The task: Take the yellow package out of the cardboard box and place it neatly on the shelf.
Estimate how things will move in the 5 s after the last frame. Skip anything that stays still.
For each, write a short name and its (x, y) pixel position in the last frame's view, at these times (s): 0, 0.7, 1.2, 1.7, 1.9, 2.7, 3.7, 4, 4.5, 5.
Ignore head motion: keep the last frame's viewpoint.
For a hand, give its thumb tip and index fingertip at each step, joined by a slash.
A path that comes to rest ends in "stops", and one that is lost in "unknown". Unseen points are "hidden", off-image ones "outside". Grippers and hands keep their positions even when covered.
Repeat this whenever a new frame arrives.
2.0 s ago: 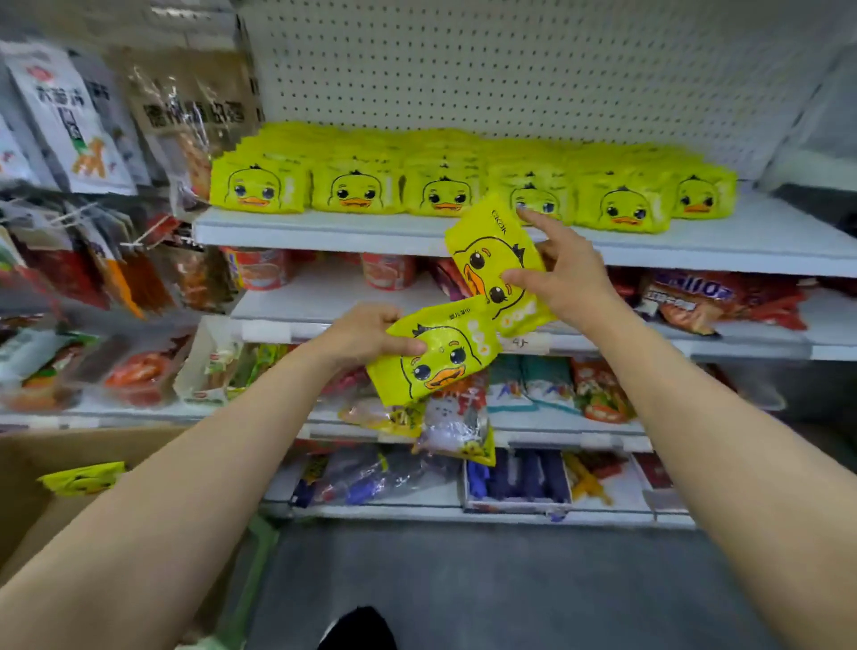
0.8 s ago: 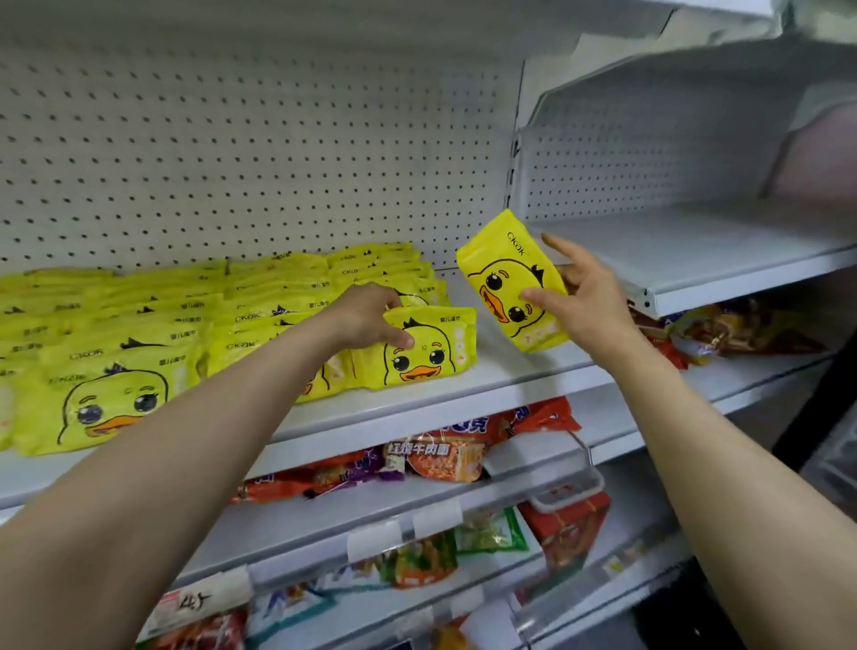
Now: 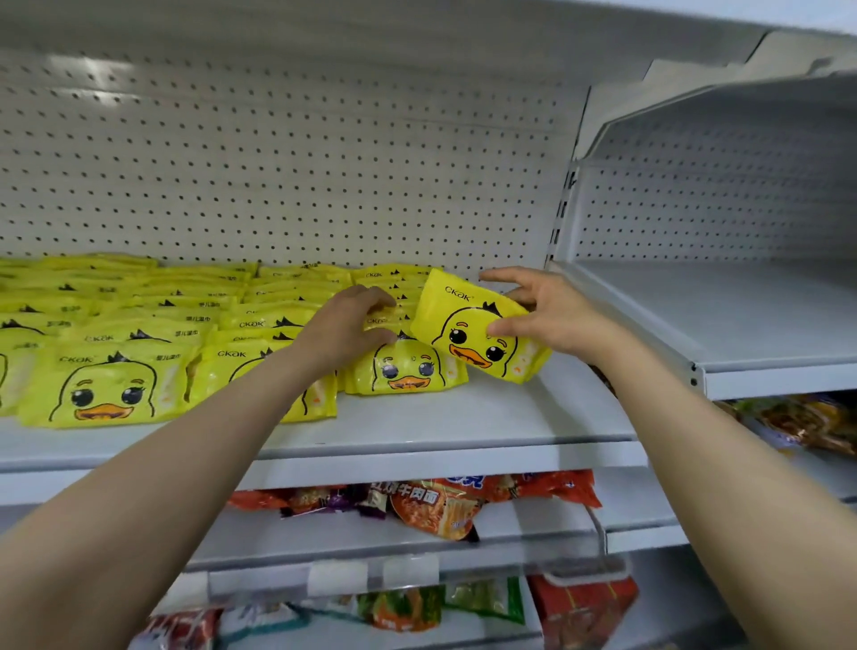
yellow duck wipes pack: (478, 327) (411, 375) (412, 378) (406, 381) stops
left hand: (396, 339)/(392, 305) (390, 391)/(381, 332) (387, 385)/(372, 328) (304, 358)/(282, 290) (131, 372)/(84, 302) unknown
right hand: (492, 335)/(482, 278) (412, 375)/(395, 324) (412, 368)/(402, 325) (363, 328)/(360, 284) (206, 332)/(212, 275) unknown

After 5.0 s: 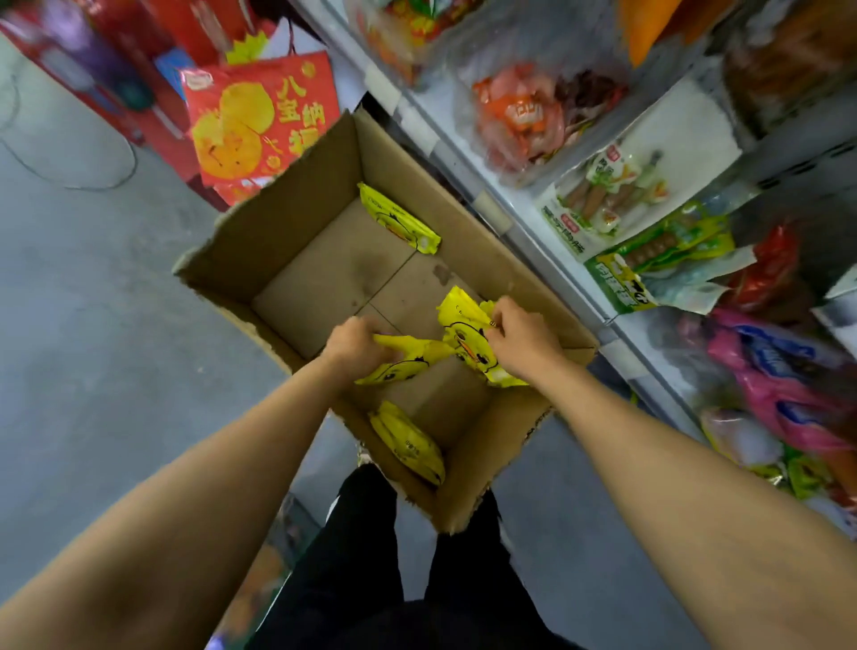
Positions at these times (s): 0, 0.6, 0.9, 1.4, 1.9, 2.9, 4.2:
yellow duck wipes pack: (404, 358) (572, 399) outside hidden hidden hidden hidden
yellow duck wipes pack: (474, 336) (751, 390) outside hidden hidden hidden hidden
left hand: (403, 354)/(390, 344) (552, 352)/(578, 319) outside unknown
right hand: (488, 328)/(494, 324) (824, 372)/(752, 322) outside unknown

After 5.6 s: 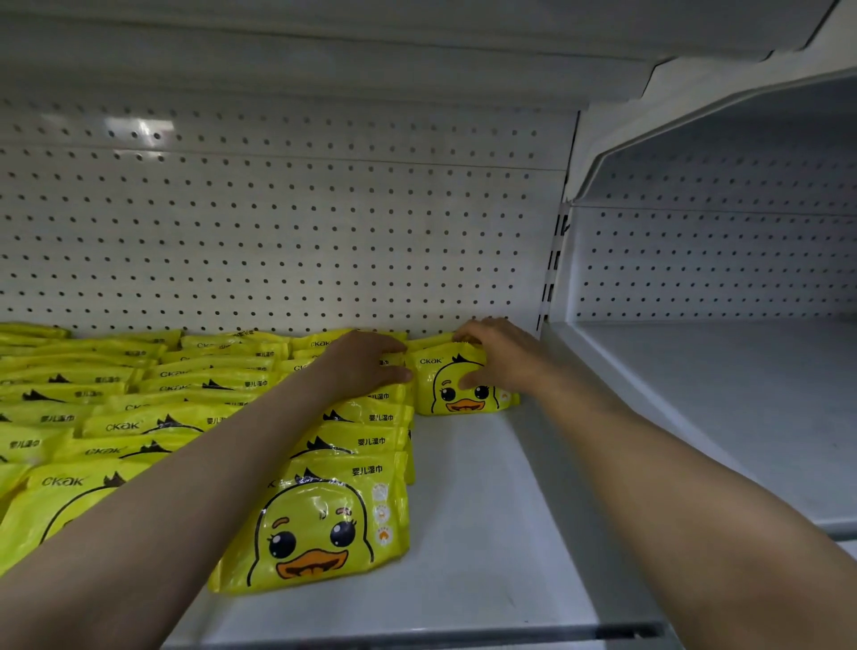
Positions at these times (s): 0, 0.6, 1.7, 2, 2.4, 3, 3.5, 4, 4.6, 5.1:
yellow duck wipes pack: (463, 378) (458, 378) (476, 360) stops
left hand: (413, 371)/(405, 343) (413, 373)/(403, 345) outside unknown
right hand: (459, 385)/(455, 336) (462, 377)/(459, 336) outside unknown

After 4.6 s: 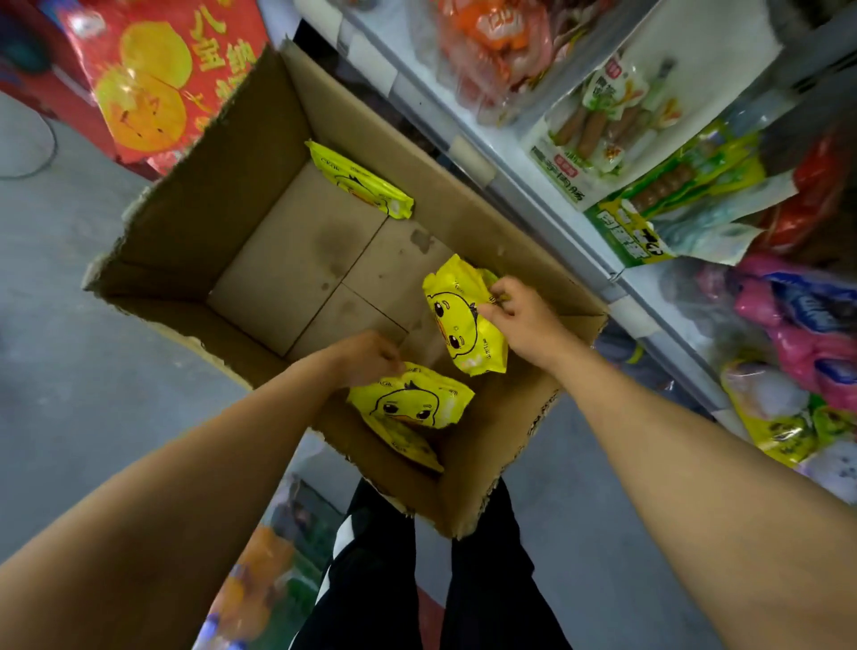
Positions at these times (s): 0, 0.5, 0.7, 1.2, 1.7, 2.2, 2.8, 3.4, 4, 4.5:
yellow duck wipes pack: (412, 398) (456, 435) (574, 540) hidden hidden hidden hidden hidden hidden hidden
yellow duck wipes pack: (465, 316) (558, 306) (685, 378) hidden hidden hidden hidden hidden hidden hidden
left hand: (402, 365)/(396, 373) (462, 401)/(443, 375) (571, 542)/(538, 416) outside unknown
right hand: (477, 308)/(482, 296) (582, 270)/(572, 285) (668, 380)/(677, 350) unknown

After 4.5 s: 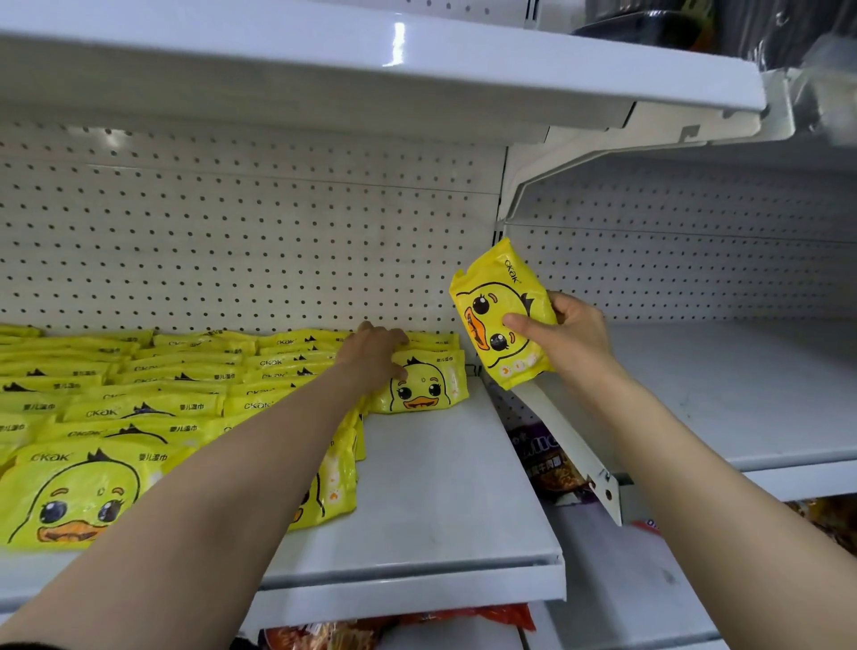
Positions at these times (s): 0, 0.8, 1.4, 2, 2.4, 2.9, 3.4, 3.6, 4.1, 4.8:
yellow duck wipes pack: (419, 381) (405, 357) (405, 357) hidden hidden hidden hidden hidden hidden hidden
yellow duck wipes pack: (503, 314) (420, 404) (415, 397) (427, 412) (427, 412) hidden hidden hidden hidden hidden
left hand: (408, 372)/(406, 336) (397, 403)/(392, 362) (395, 391)/(379, 357) (378, 385)/(353, 345) (197, 479)/(159, 423) unknown
right hand: (504, 321)/(513, 307) (416, 404)/(415, 370) (423, 407)/(424, 353) (409, 367)/(418, 335) (259, 451)/(259, 389) outside unknown

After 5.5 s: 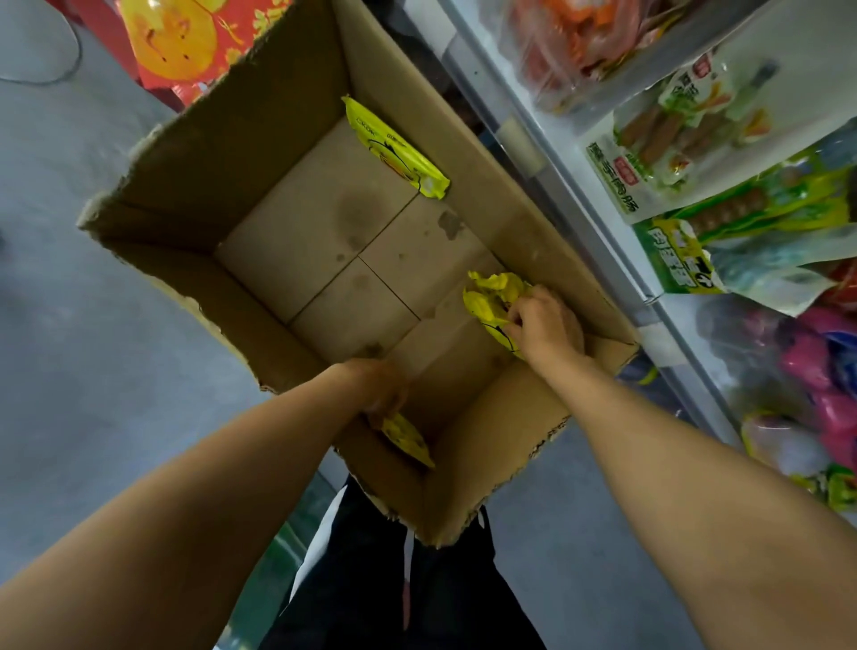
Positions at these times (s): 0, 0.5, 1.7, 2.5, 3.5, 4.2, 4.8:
yellow duck wipes pack: (406, 437) (412, 382) outside hidden hidden hidden hidden
yellow duck wipes pack: (495, 319) (490, 290) hidden hidden hidden hidden hidden
left hand: (378, 422)/(390, 409) (389, 356)/(397, 362) outside unknown
right hand: (504, 323)/(512, 318) (512, 284)/(508, 276) unknown

